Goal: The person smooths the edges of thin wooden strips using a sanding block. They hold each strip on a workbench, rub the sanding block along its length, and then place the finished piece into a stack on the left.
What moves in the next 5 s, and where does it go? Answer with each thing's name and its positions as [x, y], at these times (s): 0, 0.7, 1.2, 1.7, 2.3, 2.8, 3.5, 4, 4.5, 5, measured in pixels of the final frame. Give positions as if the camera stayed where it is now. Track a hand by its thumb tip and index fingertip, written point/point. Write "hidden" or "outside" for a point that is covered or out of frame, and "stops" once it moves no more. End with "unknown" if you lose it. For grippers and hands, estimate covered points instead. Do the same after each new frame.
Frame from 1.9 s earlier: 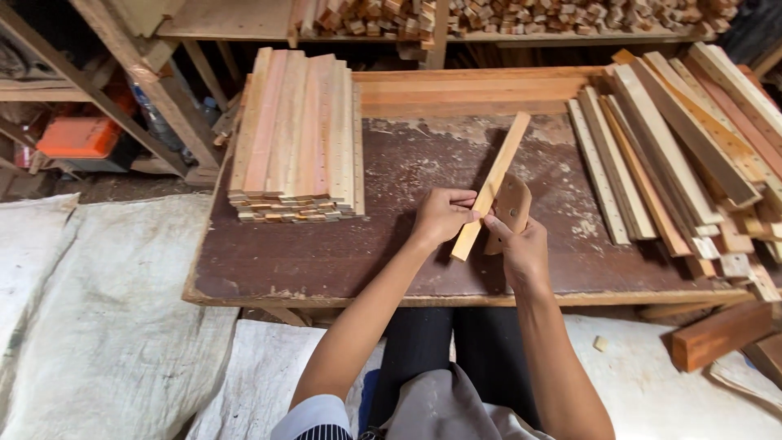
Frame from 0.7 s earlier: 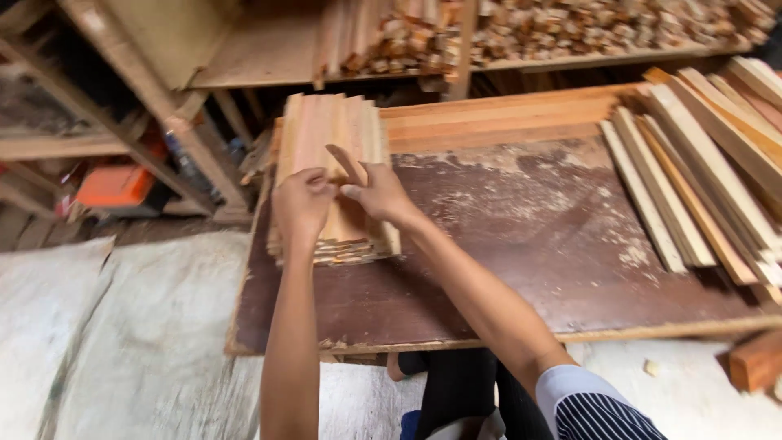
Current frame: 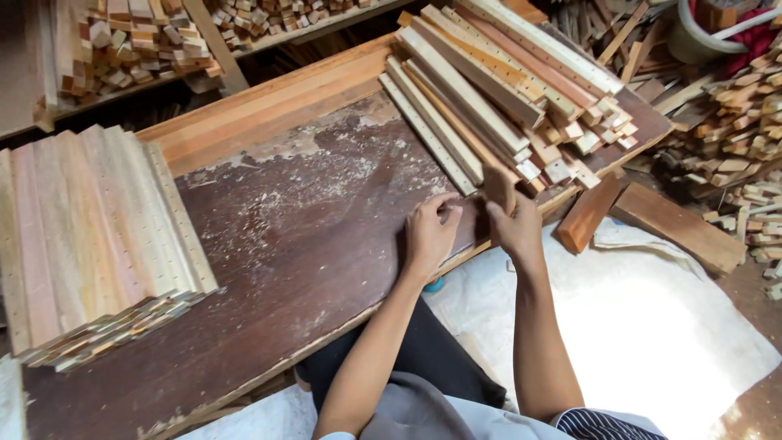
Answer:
brown sanding pad: [499, 192] [435, 202] [349, 142] [388, 126] [379, 108] [359, 133] [344, 136] [399, 128] [396, 132] [342, 140]
pale wooden strip with drilled holes: [425, 134] [395, 142] [328, 150] [338, 132] [338, 131] [344, 141] stops
left hand: [459, 209]/[458, 196] [413, 204]/[402, 192] [255, 186]/[248, 176] [259, 154]/[259, 149] [263, 161]/[263, 157] stops
right hand: [488, 205]/[494, 209] [412, 203]/[408, 198] [337, 146]/[336, 129] [375, 134]/[385, 126] [371, 115]/[376, 106] [348, 142]/[355, 136] [331, 139]/[334, 132] [383, 131]/[401, 130] [386, 132]/[396, 127] [333, 149]/[342, 145]

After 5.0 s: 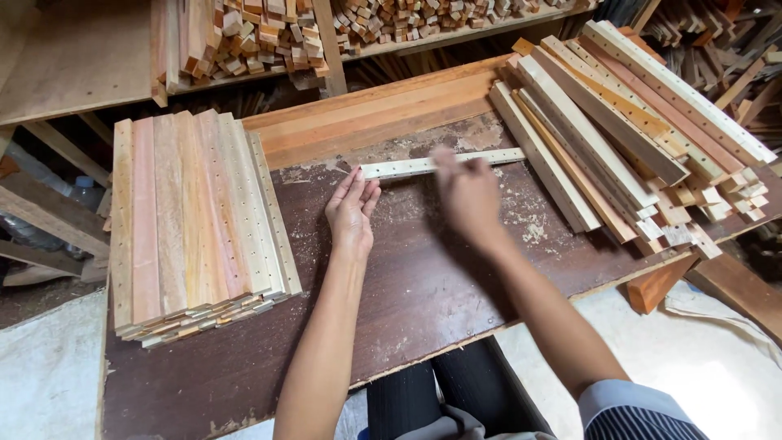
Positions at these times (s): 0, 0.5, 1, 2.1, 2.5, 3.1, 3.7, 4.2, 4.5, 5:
brown sanding pad: [446, 163] [386, 170] [427, 169] [510, 156] [430, 169] [435, 168] [420, 173] [380, 177] [507, 158] [507, 160]
right hand: [436, 171]/[442, 167] [382, 187]/[381, 172] [413, 176]/[420, 165] [501, 164]/[509, 170] [423, 176]/[429, 170] [429, 176]/[435, 175] [414, 179]/[419, 175] [371, 196]/[376, 179] [501, 166]/[508, 158] [498, 167]/[502, 166]

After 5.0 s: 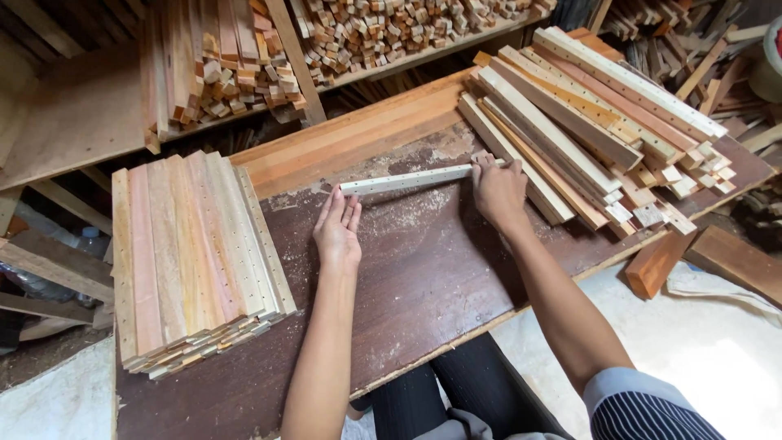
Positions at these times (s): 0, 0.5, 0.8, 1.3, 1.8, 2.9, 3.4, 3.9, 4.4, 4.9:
brown sanding pad: [483, 165] [448, 175] [413, 176] [490, 168] [476, 167] [483, 170] [462, 174] [379, 188] [361, 195] [444, 178]
right hand: [474, 172]/[480, 170] [441, 180]/[441, 176] [413, 191]/[417, 195] [479, 175]/[492, 176] [466, 172]/[480, 178] [475, 181]/[480, 175] [437, 181]/[445, 174] [375, 205]/[378, 198] [352, 214]/[359, 206] [437, 187]/[448, 190]

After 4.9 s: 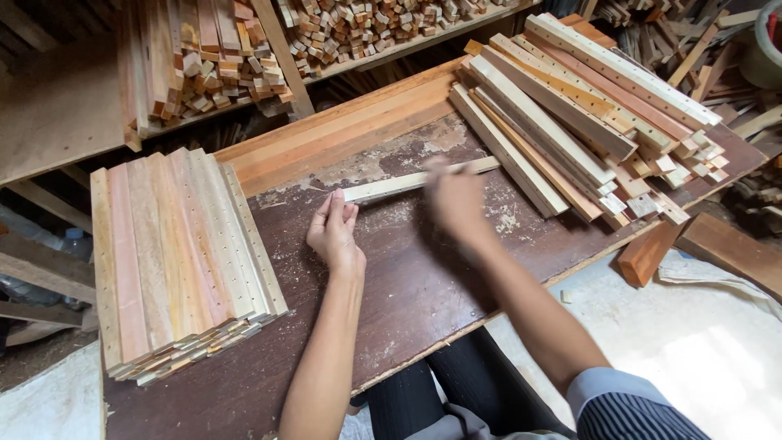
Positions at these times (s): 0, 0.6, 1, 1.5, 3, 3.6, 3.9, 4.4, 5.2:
brown sanding pad: [437, 171] [432, 175] [470, 165] [479, 160] [406, 183] [424, 174] [431, 175] [472, 160] [449, 164]
left hand: [339, 191]/[335, 193] [337, 195]/[330, 196] [339, 197]/[333, 196] [326, 187]/[323, 185] [339, 199]/[331, 198] [338, 198]/[331, 197] [340, 196]/[332, 195] [330, 194]/[321, 187] [339, 195]/[325, 191]
right hand: [431, 181]/[442, 183] [422, 184]/[437, 186] [462, 173]/[475, 180] [472, 165]/[477, 161] [399, 198]/[399, 194] [419, 186]/[423, 182] [422, 181]/[424, 178] [464, 164]/[469, 159] [444, 175]/[451, 176]

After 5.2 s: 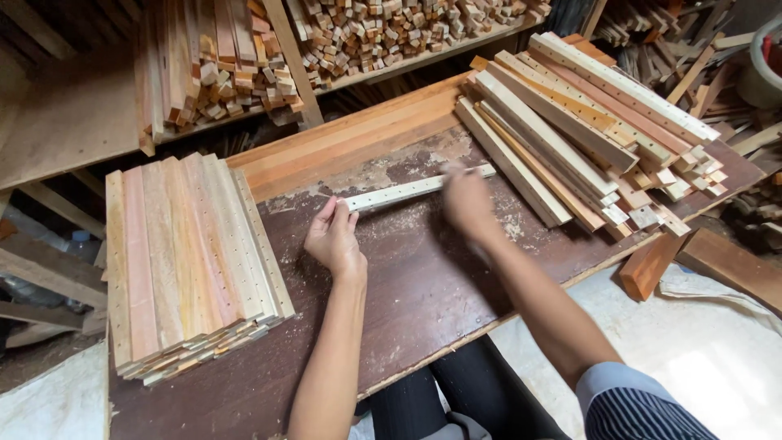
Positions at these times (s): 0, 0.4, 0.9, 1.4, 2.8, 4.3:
brown sanding pad: [453, 175] [479, 165] [454, 175] [397, 191] [354, 260] [236, 264]
pale wooden strip with drilled holes: [418, 187] [419, 187] [418, 188] [415, 183] [325, 210] [203, 231]
left hand: [347, 201]/[333, 198] [349, 205]/[335, 200] [352, 208]/[337, 202] [349, 208]/[337, 203] [325, 296]/[319, 261] [206, 296]/[209, 281]
right hand: [448, 185]/[455, 186] [472, 171]/[483, 178] [443, 178]/[454, 182] [393, 205]/[398, 194] [323, 283]/[339, 271] [208, 278]/[225, 260]

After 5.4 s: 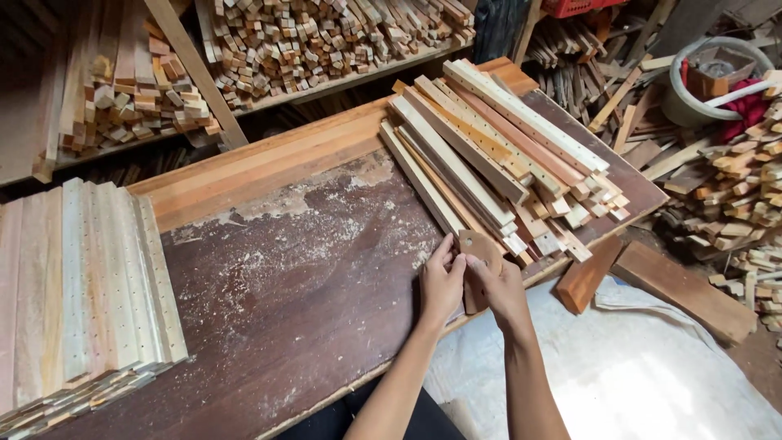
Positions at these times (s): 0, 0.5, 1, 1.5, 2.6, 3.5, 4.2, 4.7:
brown sanding pad: [480, 259] [466, 263] [387, 275] [304, 281] [299, 224] [315, 225] [365, 200] [337, 211]
cream wooden strip: [423, 180] [414, 187] [365, 192] [308, 234] [315, 220] [329, 215] stops
left hand: [463, 255]/[453, 233] [449, 257]/[438, 237] [357, 252]/[361, 241] [246, 270]/[261, 263] [235, 250]/[249, 238] [256, 247]/[261, 244] stops
right hand: [457, 248]/[469, 278] [457, 263]/[471, 290] [371, 275]/[386, 292] [282, 286]/[298, 300] [288, 230]/[287, 221] [308, 242]/[315, 232] [340, 220]/[347, 215] [324, 222]/[336, 217]

